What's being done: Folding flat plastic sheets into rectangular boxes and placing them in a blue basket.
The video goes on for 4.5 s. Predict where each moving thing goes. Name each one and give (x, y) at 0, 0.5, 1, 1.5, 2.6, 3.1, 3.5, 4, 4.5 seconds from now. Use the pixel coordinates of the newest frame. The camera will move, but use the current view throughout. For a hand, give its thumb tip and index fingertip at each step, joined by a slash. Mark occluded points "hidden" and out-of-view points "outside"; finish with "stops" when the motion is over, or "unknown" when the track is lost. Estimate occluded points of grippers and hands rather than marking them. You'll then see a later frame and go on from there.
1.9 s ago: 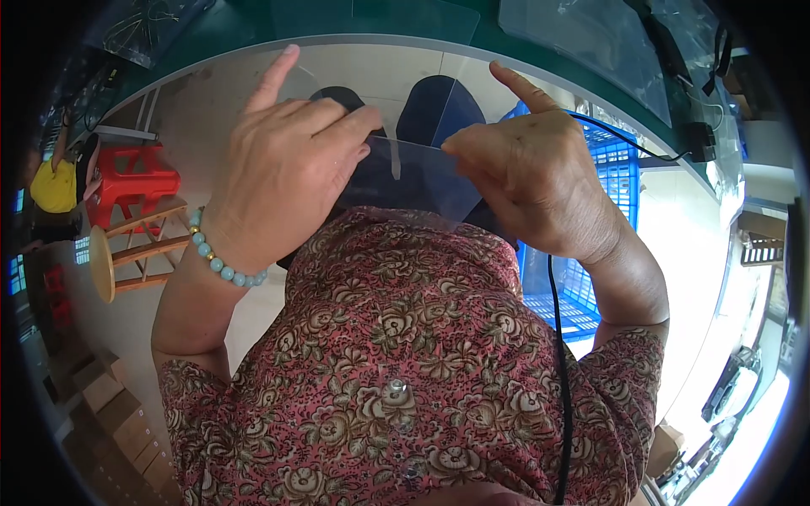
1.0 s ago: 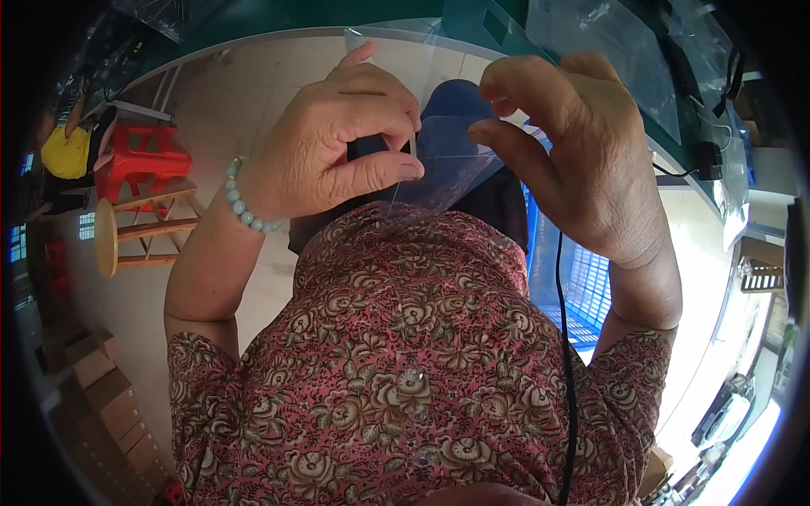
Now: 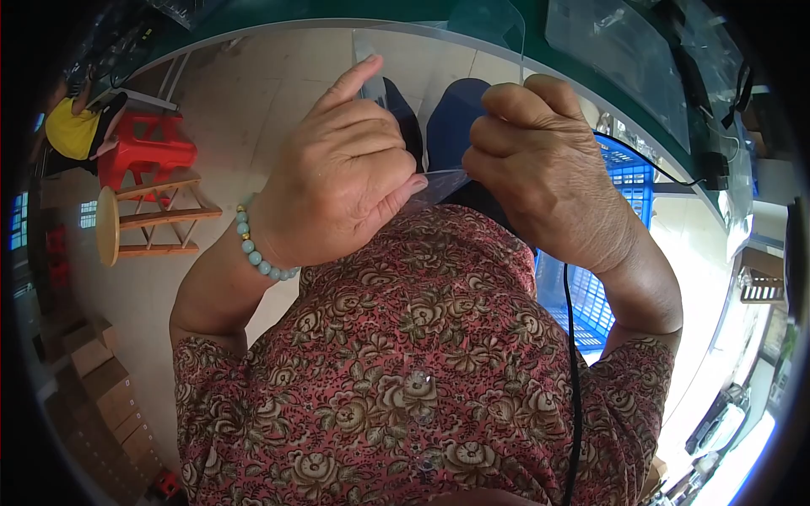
clear plastic folding box: (433, 120) (439, 112) (429, 87) (415, 96) (417, 109) (427, 111) (437, 109) (428, 97) (451, 101)
left hand: (414, 183)/(401, 166) (364, 138)/(377, 141) (299, 94)/(302, 109) (291, 65)/(329, 50) (378, 120)/(369, 91) (389, 110)/(379, 107) (404, 154)/(397, 151) (390, 171)/(388, 161) (416, 150)/(450, 132)
right hand: (495, 184)/(479, 160) (581, 132)/(577, 49) (532, 24)/outside (502, 51)/(492, 17) (480, 121)/(469, 79) (499, 127)/(491, 114) (508, 140)/(498, 110) (456, 80)/(446, 50) (485, 42)/(499, 51)

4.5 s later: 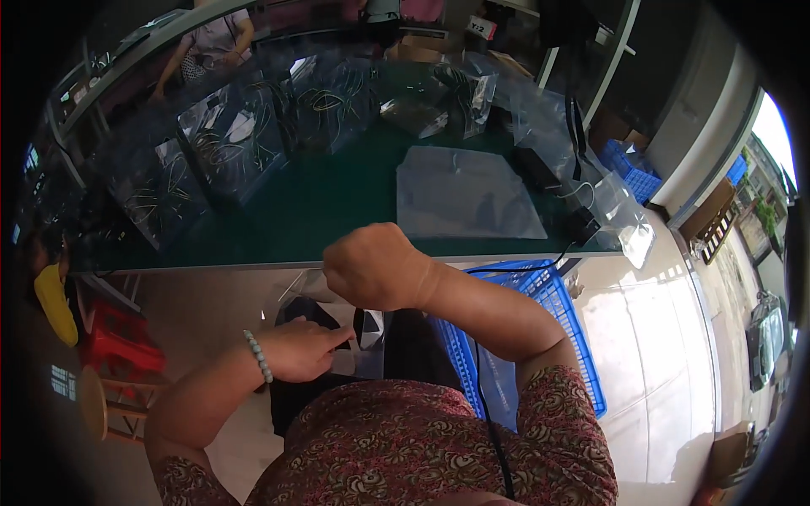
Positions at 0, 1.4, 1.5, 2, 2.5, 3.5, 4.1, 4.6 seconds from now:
clear plastic folding box: (335, 316) (351, 342) (357, 334) (352, 323) (377, 302) (320, 312) (334, 339) (317, 338)
left hand: (328, 355)/(348, 334) (318, 420)/(333, 385) (328, 405)/(339, 379) (318, 298)/(298, 247) (286, 337)/(293, 332) (381, 261)/(377, 248) (380, 285)/(374, 277) (351, 298)/(346, 285)
right hand: (338, 271)/(350, 271) (364, 244)/(361, 254) (366, 245)/(364, 257) (358, 258)/(357, 262) (412, 265)/(405, 242) (388, 252)/(380, 245) (403, 261)/(390, 266) (357, 282)/(352, 286)

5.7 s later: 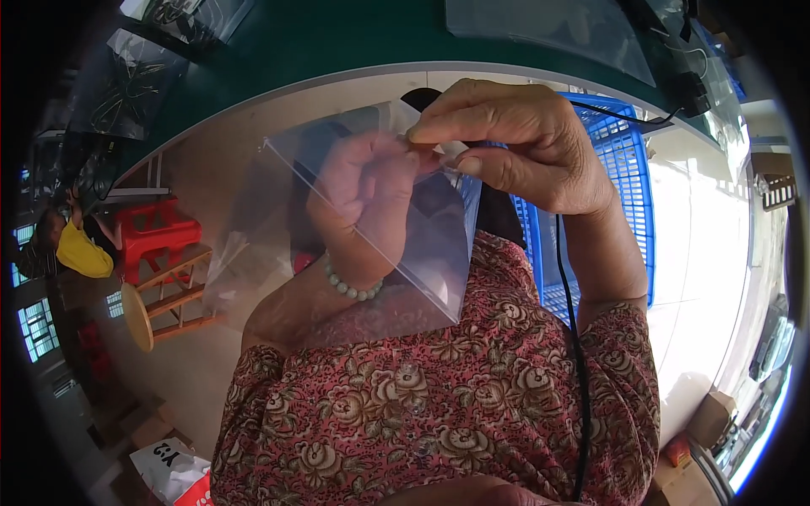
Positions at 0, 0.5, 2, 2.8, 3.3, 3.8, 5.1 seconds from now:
clear plastic folding box: (354, 228) (364, 230) (621, 192) (537, 164) (540, 181) (536, 162) hidden
flat clear plastic sheet: (551, 25) (551, 25) (551, 25) (551, 25) (551, 25) (551, 25) outside
left hand: (409, 165)/(396, 140) (422, 174)/(414, 130) (570, 109)/(573, 137) (514, 42)/(502, 15) (515, 42)/(495, 17) (519, 44)/(495, 20) outside
right hand: (469, 162)/(425, 142) (462, 186)/(424, 138) (636, 217)/(660, 191) (560, 145)/(550, 151) (586, 170)/(568, 169) (569, 168)/(556, 168) (583, 46)/(577, 31)

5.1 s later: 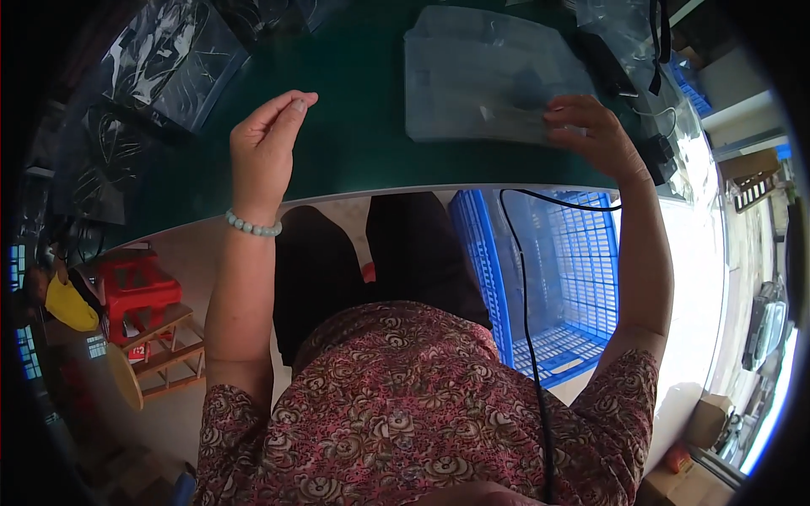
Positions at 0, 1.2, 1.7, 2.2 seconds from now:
flat clear plastic sheet: (494, 78) (389, 121) (393, 107) (293, 82)
left hand: (301, 100)/(310, 92) (299, 96)/(279, 105) (211, 69)/(223, 105) (276, 125)/(287, 40)
right hand: (554, 132)/(549, 115) (444, 196)/(447, 175) (480, 107)/(509, 69) (451, 35)/(458, 38)

